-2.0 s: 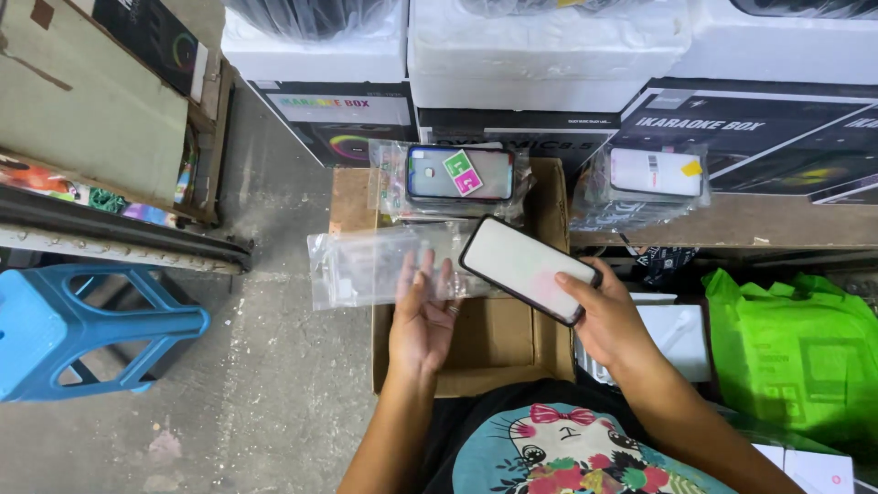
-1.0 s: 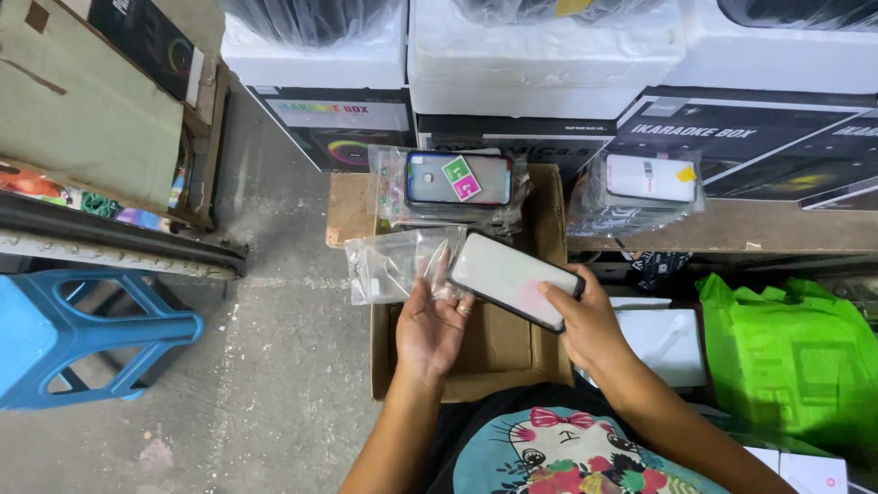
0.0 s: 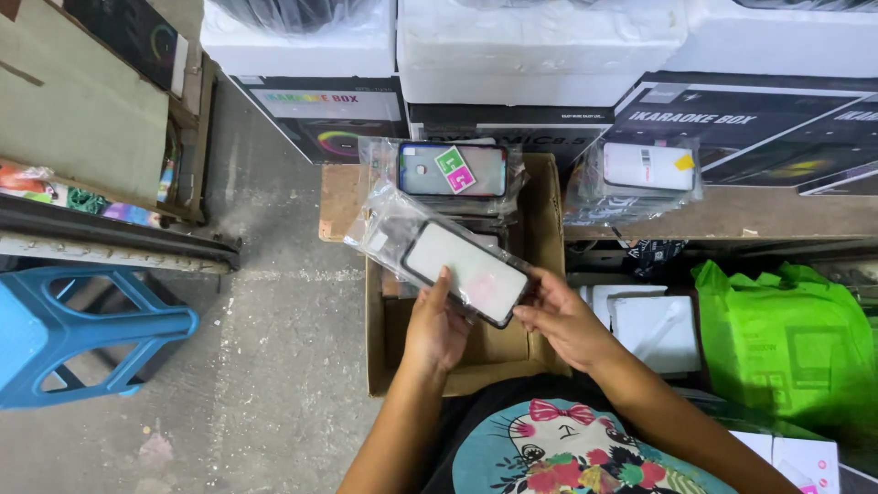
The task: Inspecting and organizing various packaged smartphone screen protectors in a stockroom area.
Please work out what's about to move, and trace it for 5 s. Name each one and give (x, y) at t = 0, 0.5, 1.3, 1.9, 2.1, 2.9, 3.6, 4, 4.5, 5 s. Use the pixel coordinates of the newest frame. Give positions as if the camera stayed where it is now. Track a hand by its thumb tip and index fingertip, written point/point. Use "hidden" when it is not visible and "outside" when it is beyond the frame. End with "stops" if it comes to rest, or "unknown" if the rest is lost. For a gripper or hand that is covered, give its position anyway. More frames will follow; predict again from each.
black-rimmed phone case with white insert: (466, 273) (459, 261) (464, 259) (477, 262) (486, 255) (494, 254) (490, 262) (489, 270) (507, 244) (597, 228)
plain clear plastic sleeve: (439, 257) (457, 264) (461, 266) (476, 263) (485, 251) (493, 251) (489, 260) (489, 269) (507, 242) (595, 225)
left hand: (442, 270)/(450, 261) (474, 288)/(482, 274) (482, 302)/(487, 281) (491, 307)/(494, 292) (494, 320)/(488, 282) (480, 298)/(485, 305) (510, 308)/(508, 299) (514, 315)/(511, 309) (534, 280)/(531, 274) (541, 234)/(541, 232)
right hand: (520, 311)/(518, 273) (501, 309)/(523, 252) (524, 317)/(519, 291) (523, 312)/(517, 305) (522, 306)/(519, 298) (528, 291)/(531, 296) (526, 296)/(539, 254) (543, 281)/(531, 276) (554, 286)/(538, 281) (644, 248)/(631, 248)

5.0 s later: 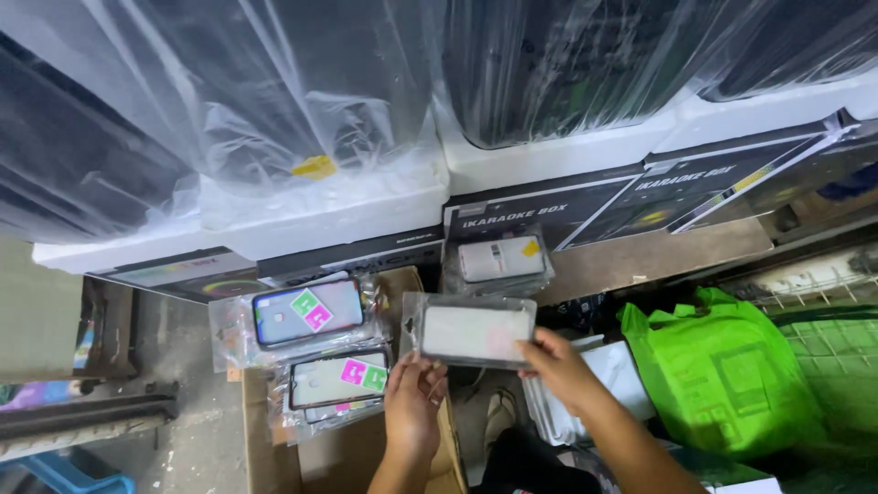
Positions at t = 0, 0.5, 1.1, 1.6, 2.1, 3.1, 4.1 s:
black-rimmed phone case with white insert: (475, 333) (513, 265) (506, 255) (512, 258) stops
plain clear plastic sleeve: (471, 332) (509, 265) (503, 255) (515, 258) stops
black-rimmed phone case with pink and green wipes: (339, 379) (339, 379) (339, 379) (339, 379) (339, 379) (350, 379) (339, 414)
clear plastic sleeve with barcode: (333, 381) (333, 381) (333, 381) (333, 381) (333, 381) (347, 381) (334, 416)
left hand: (413, 359)/(416, 354) (470, 297)/(465, 301) (451, 302)/(452, 299) (387, 390)/(393, 385) (331, 428)/(339, 415) (338, 405)/(346, 398) (320, 431)/(324, 420)
right hand: (521, 346)/(512, 346) (550, 268)/(559, 250) (536, 253)/(555, 234) (536, 261)/(562, 232) (391, 366)/(404, 340) (400, 371)/(402, 367) (388, 376)/(385, 378)

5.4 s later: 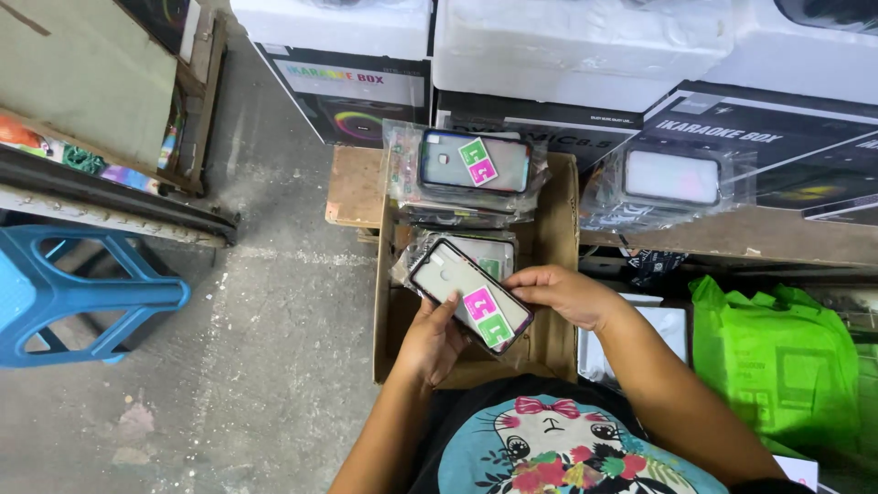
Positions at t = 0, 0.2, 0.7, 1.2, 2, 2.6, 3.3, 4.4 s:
black-rimmed phone case with pink and green wipes: (471, 295) (474, 300) (474, 298) (478, 308) (456, 299) (469, 291) (474, 301) (475, 264)
clear plastic sleeve with barcode: (464, 294) (467, 297) (466, 295) (470, 306) (443, 291) (454, 287) (461, 290) (424, 267)
white-wrapped screen protector: hidden hidden hidden hidden (483, 266) (468, 288) (474, 302) (474, 263)
left hand: (455, 295)/(455, 275) (459, 297)/(460, 277) (454, 297)/(460, 279) (461, 316)/(463, 281) (443, 299)/(451, 281) (453, 293)/(463, 274) (462, 295)/(467, 276) (424, 277)/(433, 260)
right hand: (515, 294)/(498, 290) (517, 300)/(500, 294) (516, 301)/(499, 281) (516, 308)/(499, 290) (522, 274)/(515, 250) (502, 286)/(500, 270) (510, 310)/(471, 267) (528, 266)/(525, 262)

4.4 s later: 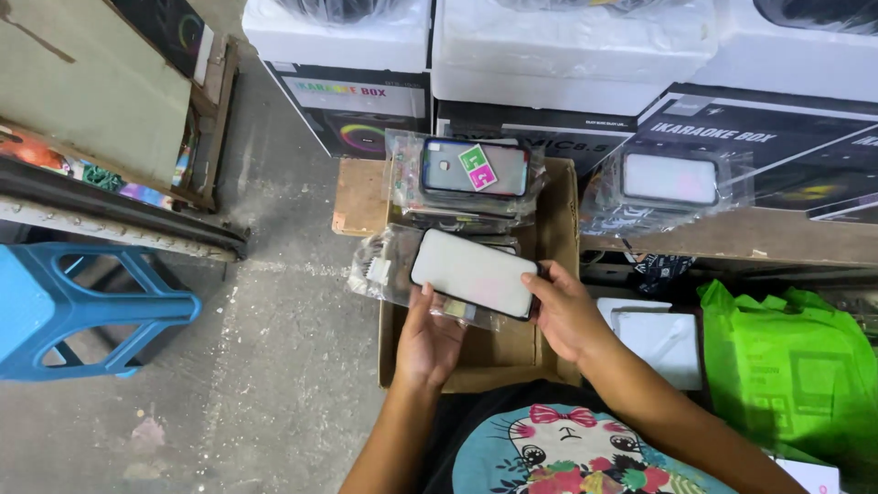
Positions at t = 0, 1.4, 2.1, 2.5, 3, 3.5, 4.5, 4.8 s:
black-rimmed phone case with pink and green wipes: (475, 274) (521, 266) (498, 288) (488, 291) (459, 286) (462, 281) (474, 287) (476, 292)
clear plastic sleeve with barcode: (425, 279) (390, 278) (405, 273) (444, 276) (429, 270) (458, 282) (466, 283) (468, 287)
white-wrapped screen protector: (475, 274) (521, 266) (498, 288) (488, 291) (459, 286) (462, 281) (474, 287) (476, 292)
left hand: (425, 289)/(434, 272) (407, 278)/(414, 258) (445, 278)/(445, 261) (484, 291)/(483, 279) (443, 274)/(456, 269) (484, 304)/(489, 284) (501, 313)/(508, 304) (498, 315)/(501, 303)
right hand: (528, 276)/(525, 272) (566, 276)/(572, 265) (544, 291)/(543, 282) (535, 296)/(535, 292) (516, 326)/(523, 274) (511, 322)/(526, 271) (527, 306)/(531, 302) (516, 309)/(530, 307)

